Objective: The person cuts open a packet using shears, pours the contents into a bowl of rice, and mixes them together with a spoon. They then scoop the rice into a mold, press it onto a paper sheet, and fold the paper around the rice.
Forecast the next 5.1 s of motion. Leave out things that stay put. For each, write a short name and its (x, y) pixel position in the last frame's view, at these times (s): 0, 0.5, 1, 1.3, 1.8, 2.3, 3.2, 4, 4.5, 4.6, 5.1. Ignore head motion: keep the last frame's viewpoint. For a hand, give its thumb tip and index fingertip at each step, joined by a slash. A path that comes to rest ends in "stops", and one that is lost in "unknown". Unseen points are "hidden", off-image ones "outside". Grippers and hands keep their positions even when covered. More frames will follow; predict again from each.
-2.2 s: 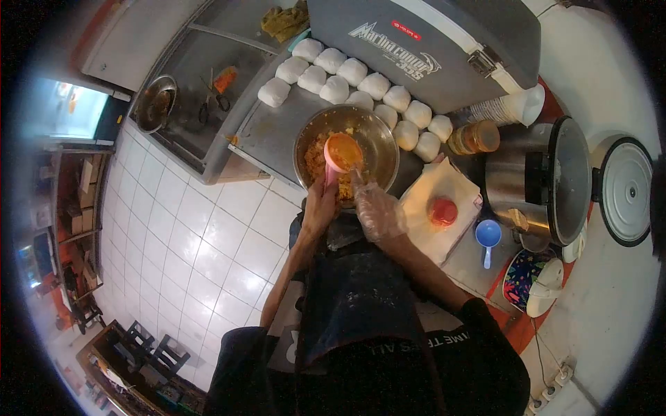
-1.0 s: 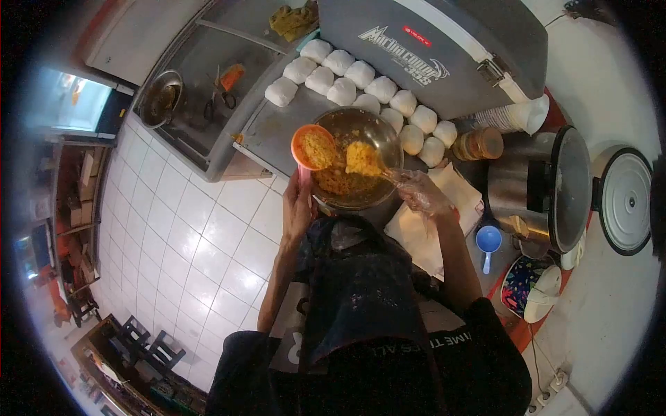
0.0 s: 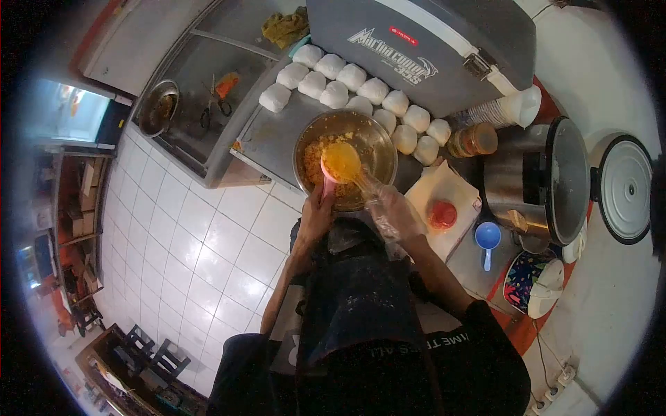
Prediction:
pink plastic scoop mold: (337, 166) (335, 167) (333, 167) (330, 163) (329, 168) (310, 170) (365, 175) (424, 208) stops
translucent plastic rice spoon: (349, 166) (356, 159) (347, 160) (341, 166) (340, 156) (360, 162) hidden (366, 167) stops
small red cup: (442, 214) (442, 214) (442, 214) (442, 214) (442, 214) (442, 214) (483, 266) (473, 268) (469, 260) stops
molded portion of orange rice: (340, 162) (340, 163) (337, 163) (333, 160) (332, 164) (316, 166) (377, 175) hidden hidden hidden hidden
left hand: (331, 188)/(333, 189) (330, 189)/(335, 185) (328, 187)/(331, 183) (325, 187)/(329, 183) (325, 190)/(328, 185) (312, 195)/(314, 189) (369, 203)/(364, 189) (415, 227)/(438, 212) (424, 237)/(441, 217) (422, 236)/(436, 214) (411, 213)/(419, 196)
right hand: (367, 194)/(366, 170) (375, 180)/(371, 169) (364, 178)/(360, 170) (361, 191)/(357, 182) (360, 176)/(356, 164) (393, 179)/(399, 163) (485, 256)/(493, 262) (479, 262)/(488, 268) (470, 253)/(488, 252) (453, 242)/(472, 237) (430, 227)/(449, 213)

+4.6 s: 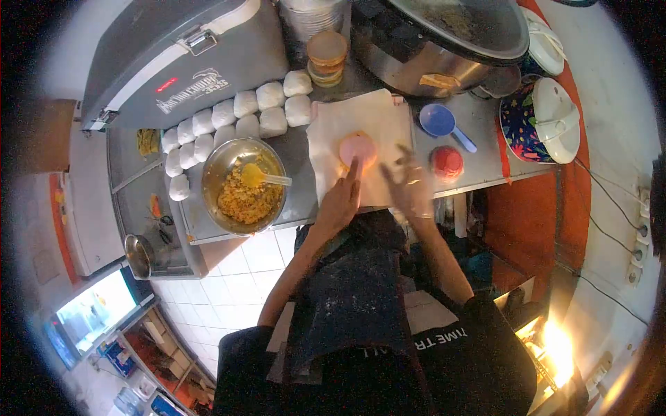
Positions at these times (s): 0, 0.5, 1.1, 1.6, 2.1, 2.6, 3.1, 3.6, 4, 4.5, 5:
pink plastic scoop mold: (357, 153) (358, 152) (363, 157) (362, 152) (374, 133) (244, 193) (250, 189) stops
left hand: (355, 186)/(348, 156) (332, 173)/(323, 154) (334, 174)/(324, 153) (333, 174)/(324, 155) (334, 204)/(326, 182) (340, 200)/(341, 189) (343, 204)/(340, 199) (364, 204)/(362, 190) (364, 205)/(366, 194) (365, 187)/(365, 180) (359, 190)/(361, 182)
right hand: (386, 167)/(408, 143) (359, 170)/(365, 142) (369, 174)/(368, 147) (367, 168)/(364, 144) (374, 161)/(370, 137) (228, 207)/(237, 191) (393, 190)/(400, 174) (416, 187)/(419, 176) (429, 181)/(423, 171) (418, 185)/(425, 164) (420, 182)/(442, 149)

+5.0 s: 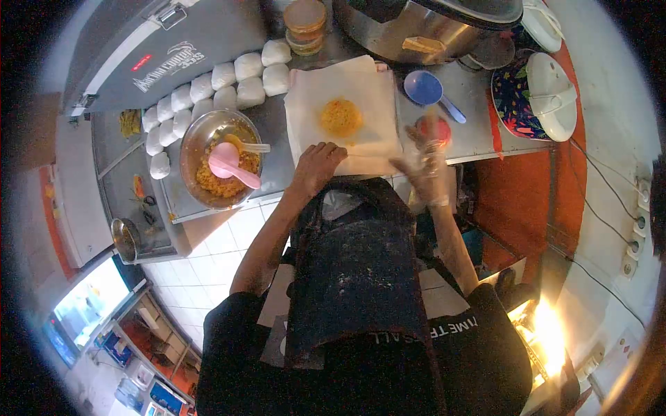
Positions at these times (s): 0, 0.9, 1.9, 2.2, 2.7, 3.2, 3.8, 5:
white wrapping paper sheet: (342, 118) (343, 133) (344, 126) (345, 124) (345, 125) (344, 127) (345, 135) (348, 146)
left hand: (338, 159)/(341, 151) (309, 132)/(308, 128) (350, 151)/(352, 128) (349, 145)/(350, 123) (350, 142)/(348, 121) (346, 146)/(346, 128) (338, 130)/(340, 105) (344, 148)/(342, 130)
right hand: (402, 149)/(427, 115) (386, 128)/(394, 96) (451, 93)/(431, 80) (408, 98)/(413, 83) (363, 94)/(361, 68) (359, 95)/(347, 73) (361, 125)/(348, 106) (366, 141)/(355, 129)

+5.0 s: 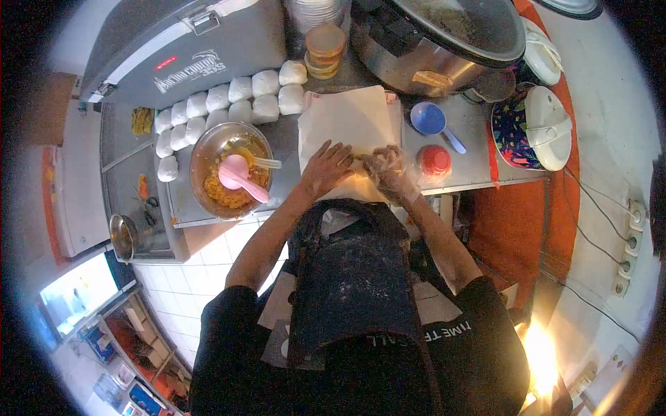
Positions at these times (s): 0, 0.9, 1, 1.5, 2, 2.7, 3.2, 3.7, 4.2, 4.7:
left hand: (350, 171)/(350, 154) (329, 174)/(337, 160) (324, 178)/(334, 162) (324, 166)/(330, 154) (326, 153)/(326, 143) (330, 166)/(327, 161) (330, 164)/(330, 150) stops
right hand: (372, 166)/(362, 154) (377, 177)/(370, 156) (380, 178)/(370, 157) (384, 159)/(376, 148) (372, 148)/(367, 129) (373, 172)/(381, 146) (348, 158)/(387, 143) (334, 158)/(370, 138) (327, 153)/(362, 125) (350, 141)/(365, 120)

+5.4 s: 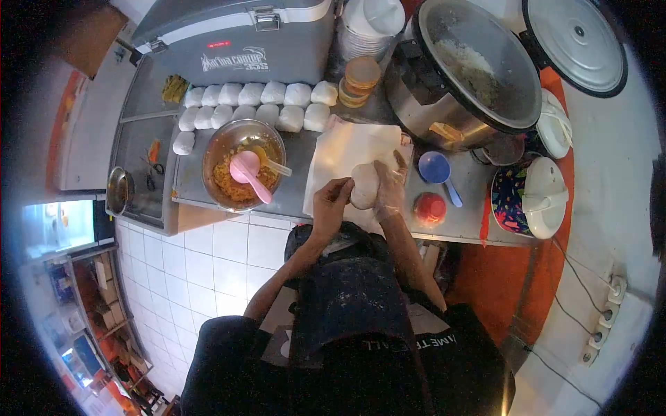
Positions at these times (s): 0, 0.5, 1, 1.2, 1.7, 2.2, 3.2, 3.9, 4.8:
white wrapping paper sheet: (364, 186) (341, 193) (222, 278) (214, 358) (346, 409) (346, 410) hidden hidden hidden
left hand: (350, 180)/(354, 178) (339, 188)/(341, 184) (222, 286)/(226, 270) (212, 361)/(212, 357) outside/(349, 415) (339, 411)/(342, 415) (228, 264)/(223, 260) (338, 261)/(339, 250) (258, 235)/(251, 226)
right hand: (378, 161)/(380, 155) (345, 175)/(358, 149) (252, 218)/(250, 200) (216, 253)/(215, 238) (195, 287)/(195, 277) (196, 278)/(196, 270) (242, 273)/(239, 263) (378, 277)/(383, 270) (476, 279)/(482, 275)

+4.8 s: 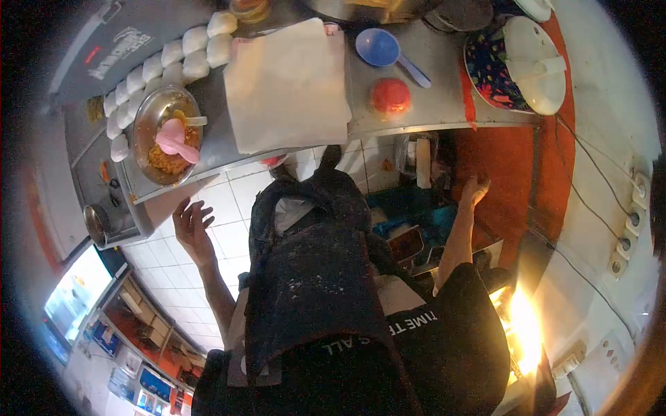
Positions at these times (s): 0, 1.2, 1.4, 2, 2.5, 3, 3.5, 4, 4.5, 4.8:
pink plastic scoop mold: (174, 138) (171, 139) (171, 137) (161, 123) (165, 144) (180, 132) (145, 151) (156, 152) (168, 157) (159, 167)
translucent plastic rice spoon: (188, 121) (188, 121) (188, 121) (188, 121) (188, 121) (188, 121) (182, 123) (164, 117) (200, 143) (189, 146)
steel mixing bowl of rice: (168, 135) (168, 135) (164, 139) (171, 136) (167, 137) (140, 154) (150, 146) (164, 139) (179, 136) (184, 135)
left hand: (194, 203)/(188, 196) (128, 175)/(126, 176) (131, 183)/(128, 184) (147, 180)/(152, 177) (147, 180)/(152, 178) (144, 170)/(165, 166) (132, 179)/(141, 182) (142, 176)/(152, 178) (151, 181)/(162, 183) (144, 191)/(160, 189)
right hand: (476, 170)/(483, 165) (165, 159)/(152, 140) (165, 146)/(147, 129) (150, 136)/(139, 129) (155, 141)/(153, 132) (177, 156)/(176, 141) (187, 125)/(180, 115) (168, 116)/(172, 109) (204, 139)/(207, 132) (192, 140)/(198, 133)

